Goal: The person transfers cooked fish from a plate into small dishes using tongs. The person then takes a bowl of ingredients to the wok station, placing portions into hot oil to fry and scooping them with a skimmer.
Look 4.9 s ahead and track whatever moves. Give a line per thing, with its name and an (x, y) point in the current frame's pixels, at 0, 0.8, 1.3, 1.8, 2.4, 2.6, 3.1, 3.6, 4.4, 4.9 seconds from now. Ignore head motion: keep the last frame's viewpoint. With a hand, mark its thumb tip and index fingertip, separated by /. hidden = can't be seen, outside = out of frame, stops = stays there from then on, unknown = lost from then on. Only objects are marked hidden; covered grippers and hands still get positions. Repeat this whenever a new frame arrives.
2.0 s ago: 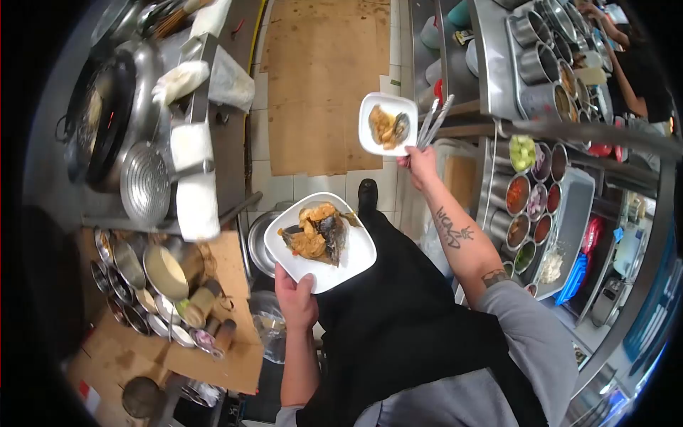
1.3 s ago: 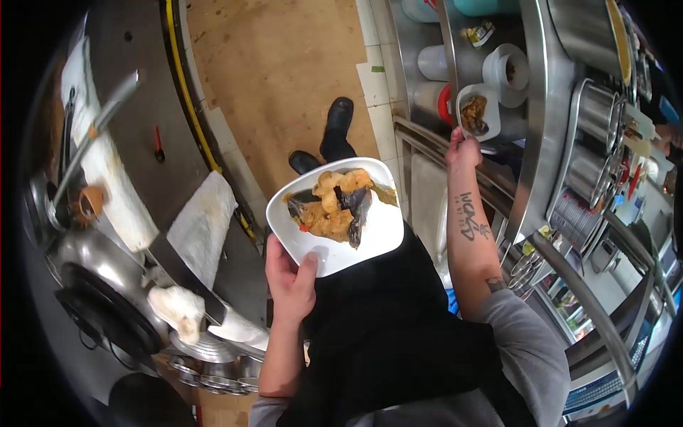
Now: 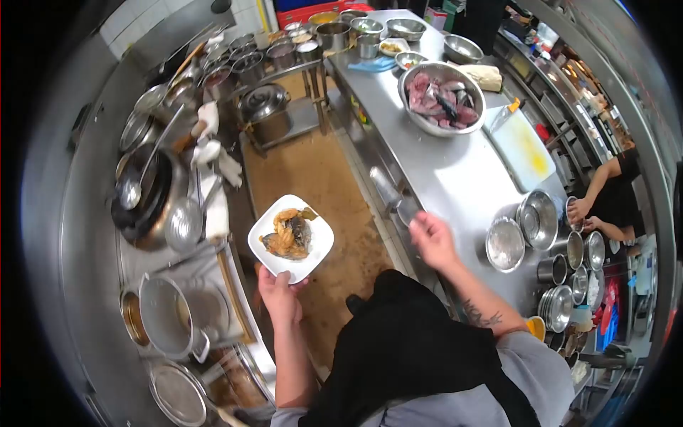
large white plate of fish: (290, 238) (278, 15) (317, 7) hidden hidden hidden hidden hidden hidden hidden
short steel tongs: (393, 196) (372, 37) (375, 45) (375, 45) hidden hidden hidden hidden hidden hidden
wire skimmer with wooden handle: (192, 401) (192, 401) (192, 401) (192, 401) (192, 401) (192, 401) hidden hidden outside outside
left hand: (286, 272)/(279, 259) (264, 22)/(267, 20) (305, 9)/(309, 7) outside (346, 64)/(358, 76) (364, 124)/(365, 136) (465, 340)/(435, 349) outside outside (248, 382)/(250, 381)
right hand: (412, 224)/(411, 222) (375, 31)/(382, 32) (364, 30)/(383, 23) (351, 40)/(359, 46) (331, 84)/(331, 92) (364, 153)/(363, 157) outside outside outside outside

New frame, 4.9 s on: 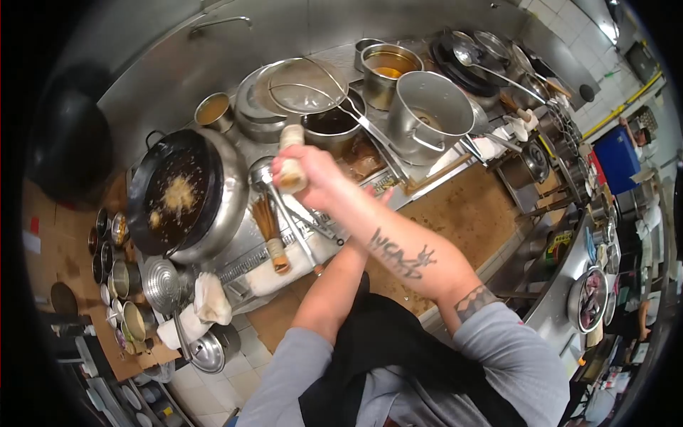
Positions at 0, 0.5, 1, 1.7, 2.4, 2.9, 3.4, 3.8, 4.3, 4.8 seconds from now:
wire skimmer with wooden handle: (301, 105) (298, 106) (294, 107) (238, 107) (282, 89) (215, 140) (181, 202) (161, 209) (161, 210) (165, 196)
mesh strainer with metal handle: (322, 90) (332, 108) (314, 89) (337, 73) (327, 99) (321, 98) stops
left hand: (388, 189)/(370, 189) (408, 156)/(398, 158) (380, 133)/(379, 136) (376, 132)/(377, 126) (352, 153)/(357, 152) (287, 214)/(293, 206) (185, 372)/(183, 365) (225, 365)/(226, 361) (167, 360)/(165, 354) (207, 331)/(193, 318)
right hand: (283, 150)/(281, 155) (290, 132)/(288, 138) (282, 136)/(282, 140) (317, 149)/(293, 155) (327, 168)/(318, 163) (246, 214)/(241, 208) (182, 276)/(185, 269) (176, 303)/(171, 276) (193, 321)/(186, 287) (199, 296)/(183, 265)

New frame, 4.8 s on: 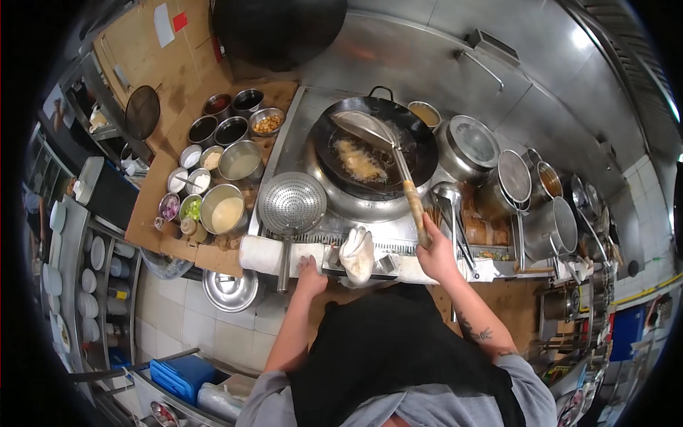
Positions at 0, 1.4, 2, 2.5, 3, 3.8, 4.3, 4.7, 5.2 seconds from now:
wire skimmer with wooden handle: (391, 147) (344, 169) (354, 177) stops
mesh strainer with metal handle: (514, 177) (514, 177) (514, 177) (514, 177) (480, 175) (482, 175) (511, 184) (516, 178) (516, 178)
long steel ladle: (451, 226) (450, 232) (531, 231) (561, 240) (540, 224) (547, 213) (575, 199) (563, 187) (510, 169)
left hand: (323, 278)/(310, 257) (304, 264)/(282, 244) (345, 260)/(318, 236) (525, 252)/(523, 252) (489, 276)/(486, 283) (502, 275)/(502, 281) (521, 260)/(520, 264) (525, 261)/(519, 266) (507, 285)/(499, 287)
right hand: (422, 247)/(428, 215) (454, 292)/(460, 285) (511, 296)/(514, 289) (560, 288)/(559, 280) (562, 252)/(559, 250) (584, 225)/(578, 224) (611, 212)/(607, 214) (608, 204)/(601, 204) (578, 187)/(573, 188)

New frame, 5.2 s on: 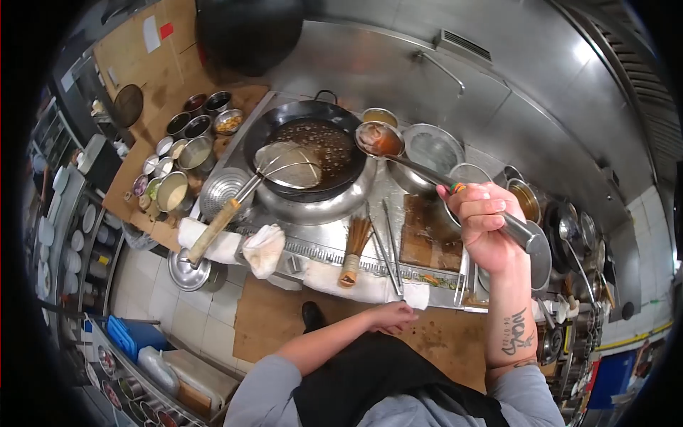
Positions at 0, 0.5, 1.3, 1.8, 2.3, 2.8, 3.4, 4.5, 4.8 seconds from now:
wire skimmer with wooden handle: (265, 176) (265, 176) (265, 176) (265, 176) (265, 176) (265, 176) (262, 153) (259, 157) (263, 159)
long steel ladle: (418, 171) (343, 174) (387, 250) (388, 257) stops
flat white towel: (283, 283) (283, 283) (283, 283) (288, 280) (276, 308) (285, 283) stops
left hand: (417, 316)/(413, 316) (311, 312)/(322, 304) (260, 302)/(259, 300) (274, 273)/(276, 276) (257, 351)/(258, 347) (202, 291)/(209, 265) (189, 206)/(197, 182) (181, 213)/(184, 194) (186, 220)/(185, 199)
right hand: (480, 186)/(459, 184) (330, 231)/(332, 216) (373, 312)/(390, 299) (289, 396)/(297, 390) (231, 368)/(238, 367) (247, 358)/(255, 358) (245, 356)/(254, 356) (243, 348)/(252, 349) (241, 342)/(250, 341)

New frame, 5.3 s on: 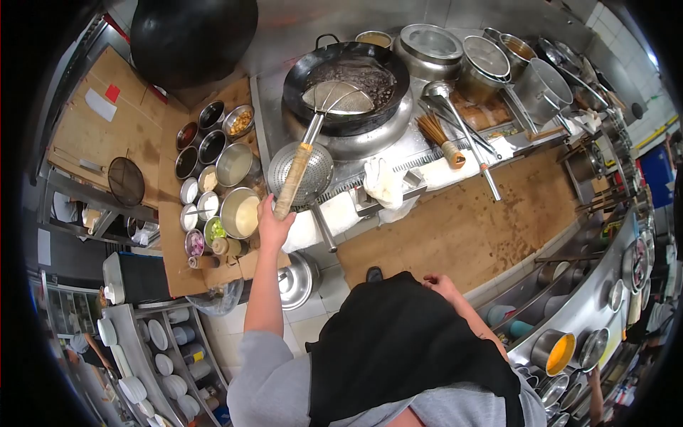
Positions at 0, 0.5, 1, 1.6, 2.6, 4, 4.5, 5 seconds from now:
steel bowl of white battered pieces: (615, 295) (615, 295) (615, 295) (615, 294) (425, 186) (403, 153) (404, 148) (351, 150)
long steel tongs: hidden hidden (477, 134) (477, 134) (477, 134) (486, 108) (436, 91) (424, 100)
left hand: (292, 214)/(271, 195) (368, 227)/(364, 207) (478, 236)/(482, 223) (545, 220)/(544, 214) (406, 212)/(404, 212) (398, 186)/(396, 186) (391, 174)/(391, 181) (336, 181)/(333, 189)
right hand: (423, 283)/(426, 279) (447, 286)/(446, 292) (598, 285)/(596, 283) (611, 298)/(608, 298) (489, 183)/(495, 168) (513, 148)/(510, 147) (503, 107)/(496, 93) (492, 80)/(476, 54)

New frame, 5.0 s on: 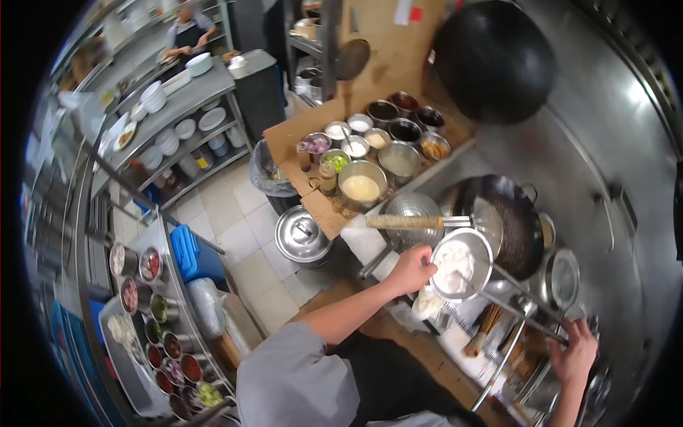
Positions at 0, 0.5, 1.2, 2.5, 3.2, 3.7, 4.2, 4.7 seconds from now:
steel bowl of white battered pieces: (460, 264) (407, 295) (403, 267) stops
long steel tongs: (520, 301) (501, 362) (494, 347) (491, 352) stops
left hand: (431, 261)/(423, 262) (381, 299)/(379, 298) (391, 278)/(384, 278) outside unknown
right hand: (556, 342)/(571, 320) (481, 398)/(481, 400) (472, 367)/(486, 364) outside unknown

